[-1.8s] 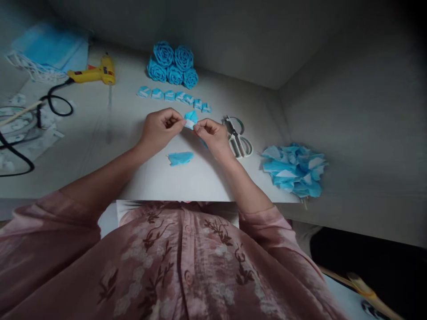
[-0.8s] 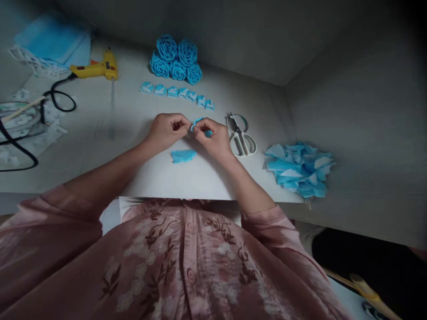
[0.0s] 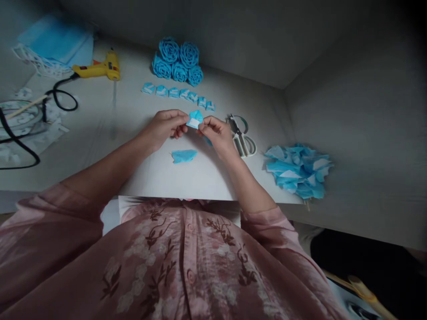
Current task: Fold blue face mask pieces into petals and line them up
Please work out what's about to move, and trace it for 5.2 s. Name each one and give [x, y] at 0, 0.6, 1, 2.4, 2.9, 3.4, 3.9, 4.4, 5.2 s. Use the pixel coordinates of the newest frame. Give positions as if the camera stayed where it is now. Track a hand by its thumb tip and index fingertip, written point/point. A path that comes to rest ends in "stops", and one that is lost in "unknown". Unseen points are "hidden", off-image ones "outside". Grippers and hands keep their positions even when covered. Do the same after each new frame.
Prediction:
folded blue mask petal: [195, 119] [193, 117] [194, 119] [193, 123] [193, 123] [192, 121] [193, 122] [193, 116] [188, 108]
left hand: [193, 117]/[186, 125] [191, 123]/[186, 125] [192, 126]/[189, 128] [192, 128]/[190, 129] [192, 129]/[190, 130] [191, 126]/[189, 129] [193, 127]/[190, 130] [193, 122]/[186, 126] [191, 107]/[179, 118]
right hand: [195, 122]/[199, 130] [196, 123]/[195, 128] [194, 125]/[195, 131] [195, 128]/[194, 134] [195, 129]/[193, 135] [196, 126]/[193, 133] [194, 128]/[193, 134] [198, 122]/[196, 128] [191, 126]/[191, 126]

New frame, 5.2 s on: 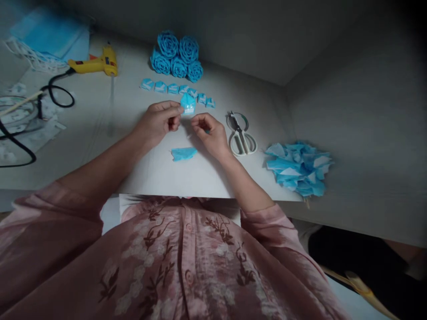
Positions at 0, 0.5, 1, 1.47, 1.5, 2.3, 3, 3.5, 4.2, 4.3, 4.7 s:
folded blue mask petal: [188, 105] [195, 111] [193, 110] [191, 116] [191, 116] [191, 116] [194, 112] stops
left hand: [191, 104]/[179, 115] [192, 112]/[184, 121] [187, 118]/[184, 122] [189, 124]/[188, 126] [189, 124]/[188, 126] [191, 125]/[188, 126] [192, 121]/[187, 123] [194, 117]/[185, 125] [193, 121]/[182, 127] [192, 119]/[183, 126] [193, 118]/[184, 124]
right hand: [191, 123]/[191, 123] [196, 115]/[199, 125] [202, 111]/[199, 115] [193, 122]/[192, 126] [193, 122]/[192, 127] [195, 122]/[192, 126] [204, 111]/[199, 117] [192, 120]/[193, 109] [193, 120]/[197, 128] stops

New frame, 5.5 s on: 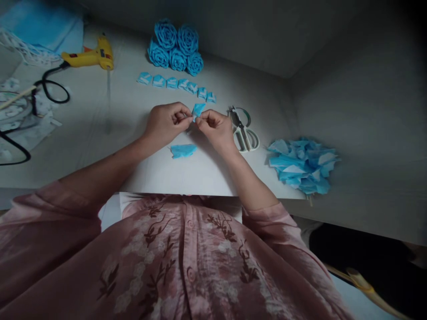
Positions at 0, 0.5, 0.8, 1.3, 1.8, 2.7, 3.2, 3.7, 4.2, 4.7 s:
folded blue mask petal: [198, 111] [198, 115] [198, 115] [198, 116] [199, 110] [200, 112] [199, 114] [198, 115] [198, 110] [206, 101]
white tape backing strip: hidden hidden hidden hidden hidden hidden hidden hidden [189, 113] [177, 95]
left hand: [189, 120]/[190, 118] [185, 121]/[189, 123] [188, 123]/[191, 122] [185, 121]/[190, 124] [185, 108]/[183, 114] [188, 119]/[191, 124] [187, 120]/[188, 127] [185, 123]/[184, 131] [182, 116]/[186, 119] [172, 98]/[178, 99]
right hand: [194, 118]/[198, 125] [194, 121]/[198, 128] [194, 121]/[197, 128] [191, 119]/[197, 127] [196, 114]/[200, 123] [193, 116]/[198, 125] [193, 118]/[198, 126] [191, 120]/[196, 127] [195, 115]/[199, 123] [204, 109]/[208, 116]

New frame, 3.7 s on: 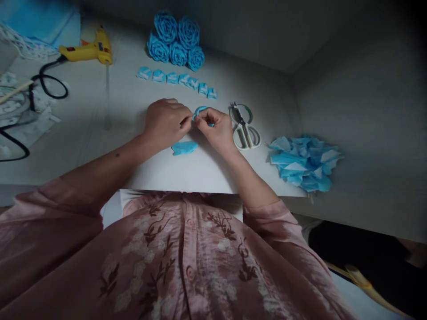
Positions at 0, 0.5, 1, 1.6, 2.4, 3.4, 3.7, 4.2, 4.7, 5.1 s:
folded blue mask petal: [199, 111] [199, 106] [207, 97] [209, 96] [199, 105] [197, 112] [193, 116] stops
white tape backing strip: hidden [190, 109] [178, 90] [43, 9] hidden hidden hidden hidden hidden hidden
left hand: [186, 119]/[185, 128] [183, 112]/[186, 115] [173, 93]/[179, 95] outside/[38, 21] [188, 94]/[187, 107] [192, 104]/[191, 114] [192, 110]/[188, 115] [189, 109]/[185, 114] stops
right hand: [192, 116]/[197, 124] [197, 111]/[200, 120] [205, 105]/[210, 112] [208, 104]/[212, 111] [202, 110]/[202, 118] [201, 107]/[199, 104] [200, 110]/[195, 106] [230, 88]/[224, 86] [235, 109]/[234, 108] [242, 108]/[238, 109]

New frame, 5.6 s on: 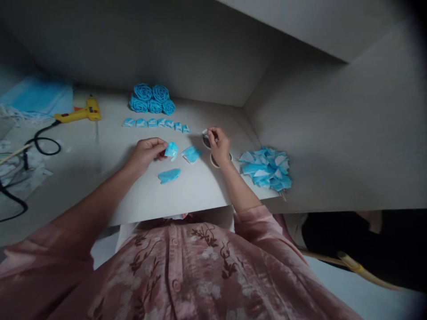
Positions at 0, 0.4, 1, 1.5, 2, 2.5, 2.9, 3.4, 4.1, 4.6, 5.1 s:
folded blue mask petal: [171, 150] [174, 153] [175, 155] [173, 153] [174, 152] [176, 154] [179, 148] [178, 147] [179, 143] [173, 149] [172, 150]
left hand: [170, 145]/[167, 149] [174, 148]/[170, 151] [175, 150]/[170, 153] [175, 148]/[169, 150] [174, 148]/[168, 150] [179, 150]/[174, 153] [177, 145]/[176, 151] [175, 154]/[171, 155] [176, 147]/[175, 143] [176, 154]/[173, 133] [174, 154]/[173, 133]
right hand: [208, 131]/[205, 133] [186, 148]/[182, 149] [183, 150]/[179, 151] [181, 152]/[176, 152] [184, 151]/[175, 150] [180, 150]/[175, 136] [181, 148]/[178, 132] [183, 144]/[180, 132] [179, 148]/[178, 136] [174, 154]/[172, 140] [177, 152]/[174, 140]

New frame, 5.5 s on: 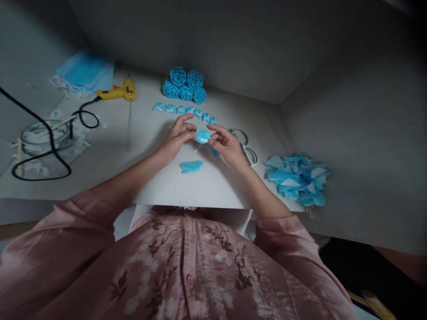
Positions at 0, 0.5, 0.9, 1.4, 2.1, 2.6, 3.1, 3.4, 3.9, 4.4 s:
left hand: [195, 135]/[196, 119] [199, 137]/[201, 140] [197, 138]/[200, 140] [196, 137]/[198, 138] [193, 138]/[195, 142] [196, 140]/[197, 143] [191, 130]/[193, 126] [192, 132]/[195, 121] [191, 130]/[195, 120] [189, 133]/[191, 121]
right hand: [207, 140]/[206, 127] [198, 136]/[203, 124] [201, 138]/[204, 128] [201, 138]/[204, 126] [201, 140]/[201, 128] [201, 139]/[202, 129] [203, 135]/[205, 125] [202, 136]/[203, 124] [199, 137]/[202, 123] [200, 138]/[199, 126]

